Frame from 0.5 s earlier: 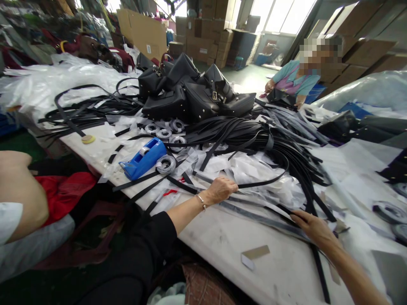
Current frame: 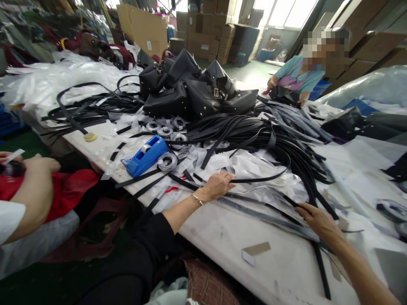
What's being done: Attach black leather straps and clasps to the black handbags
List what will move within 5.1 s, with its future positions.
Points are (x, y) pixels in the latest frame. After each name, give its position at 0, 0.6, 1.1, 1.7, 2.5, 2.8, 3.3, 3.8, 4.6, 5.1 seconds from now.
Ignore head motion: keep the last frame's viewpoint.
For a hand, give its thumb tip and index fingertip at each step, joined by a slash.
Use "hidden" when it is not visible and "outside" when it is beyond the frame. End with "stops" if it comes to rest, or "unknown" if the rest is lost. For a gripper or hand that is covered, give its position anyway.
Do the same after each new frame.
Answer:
bundle of black straps in clear plastic sleeves: (258, 208) (251, 205) (253, 210) (253, 210) (250, 208) (244, 207) (248, 210) (250, 213) (238, 205) (258, 193)
left hand: (233, 185)/(233, 176) (203, 178)/(203, 178) (170, 174)/(171, 174) (173, 181)/(174, 178) (198, 185)/(197, 187) (202, 185)/(203, 187) (203, 187)/(204, 188) (210, 190)/(211, 191) (185, 190)/(186, 186) (213, 187)/(216, 186)
right hand: (295, 208)/(293, 206) (238, 203)/(241, 184) (224, 198)/(227, 192) (244, 207)/(240, 206) (306, 219)/(301, 218) (280, 209)/(276, 208) (295, 226)/(293, 226) (282, 221)/(282, 222) (259, 222)/(259, 205) (298, 214)/(294, 214)

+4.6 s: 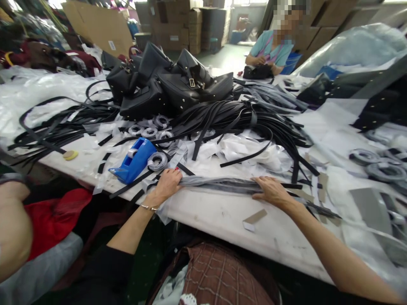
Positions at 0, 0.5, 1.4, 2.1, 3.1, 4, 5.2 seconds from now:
bundle of black straps in clear plastic sleeves: (232, 185) (249, 170) (249, 175) (247, 171) (232, 171) stops
black leather handbag with gold clasp: (177, 90) (177, 90) (177, 90) (177, 90) (180, 87) (179, 93) (254, 219)
left hand: (181, 184)/(181, 180) (207, 175)/(210, 173) (194, 177)/(196, 169) (240, 154)/(244, 145) (191, 100)/(191, 95) (160, 54)/(154, 61) (238, 210)/(241, 206)
right hand: (254, 195)/(252, 181) (286, 180)/(283, 180) (249, 191)/(249, 179) (249, 177)/(247, 169) unknown

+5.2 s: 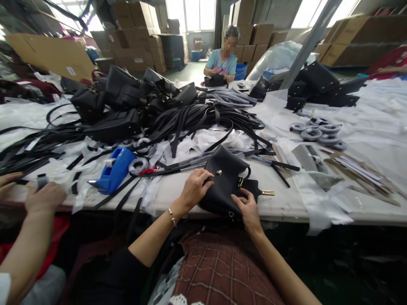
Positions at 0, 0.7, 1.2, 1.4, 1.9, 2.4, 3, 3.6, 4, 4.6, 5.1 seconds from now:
black leather handbag with gold clasp: (224, 182) (225, 181) (224, 183) (224, 182) (224, 183) (223, 183) (222, 182) (222, 183) (226, 185) (214, 205) (214, 204)
left hand: (212, 181)/(214, 177) (220, 174)/(220, 173) (216, 171)/(217, 172) (216, 171)/(217, 172) (215, 172)/(216, 174) (218, 172)/(219, 173) (211, 166)/(211, 159) (213, 169)/(210, 166) (214, 168)/(215, 169) (225, 178)/(221, 168) (232, 166)/(236, 158)
right hand: (233, 194)/(239, 190) (240, 174)/(239, 172) (223, 176)/(220, 173) (223, 176)/(219, 173) (221, 175)/(218, 173) (218, 175)/(218, 173) (221, 168)/(221, 171) (243, 183)/(246, 189) (271, 224)/(267, 217) (218, 216)/(213, 206) (248, 207)/(252, 215)

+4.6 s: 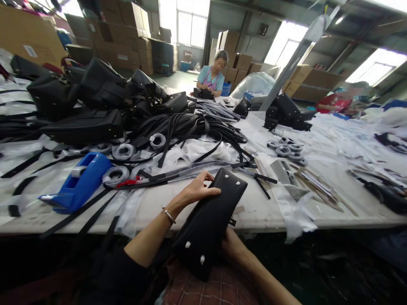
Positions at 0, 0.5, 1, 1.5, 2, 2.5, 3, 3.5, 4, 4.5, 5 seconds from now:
black leather handbag with gold clasp: (209, 222) (209, 222) (205, 218) (202, 219) (197, 219) (196, 222) stops
left hand: (219, 192)/(215, 182) (226, 180)/(229, 172) (226, 176)/(225, 175) (216, 179)/(217, 180) (205, 178)/(205, 180) (210, 183)/(209, 183) (209, 184)/(210, 184) (211, 185)/(212, 187) (206, 184)/(208, 185) (211, 185)/(210, 186) (207, 182)/(206, 184)
right hand: (210, 234)/(205, 222) (239, 221)/(243, 229) (234, 194)/(233, 174) (221, 199)/(221, 182) (218, 203)/(222, 189) (214, 205)/(219, 192) stops

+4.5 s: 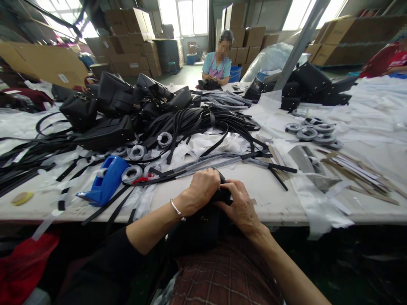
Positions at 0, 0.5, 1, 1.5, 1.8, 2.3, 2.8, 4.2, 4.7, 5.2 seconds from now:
left hand: (211, 178)/(212, 179) (208, 176)/(208, 177) (212, 179)/(215, 180) (209, 179)/(213, 182) (210, 177)/(216, 184) (210, 181)/(215, 186) (209, 178)/(210, 179) (209, 179)/(209, 182) (203, 177)/(204, 179) (215, 177)/(210, 179)

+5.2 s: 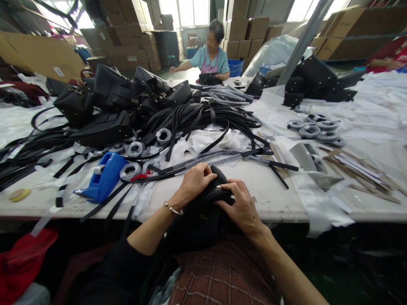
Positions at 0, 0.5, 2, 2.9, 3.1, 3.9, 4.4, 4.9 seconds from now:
left hand: (215, 175)/(210, 177) (208, 177)/(209, 179) (210, 173)/(207, 175) (215, 187)/(213, 191) (217, 185)/(217, 186) (158, 194)/(161, 195) (163, 221)/(165, 224) (166, 223)/(168, 225)
right hand: (218, 198)/(222, 187) (218, 198)/(221, 187) (219, 199)/(223, 188) (220, 199)/(225, 189) (220, 198)/(225, 189) (210, 187)/(207, 175) (219, 198)/(220, 185) (213, 197)/(215, 186)

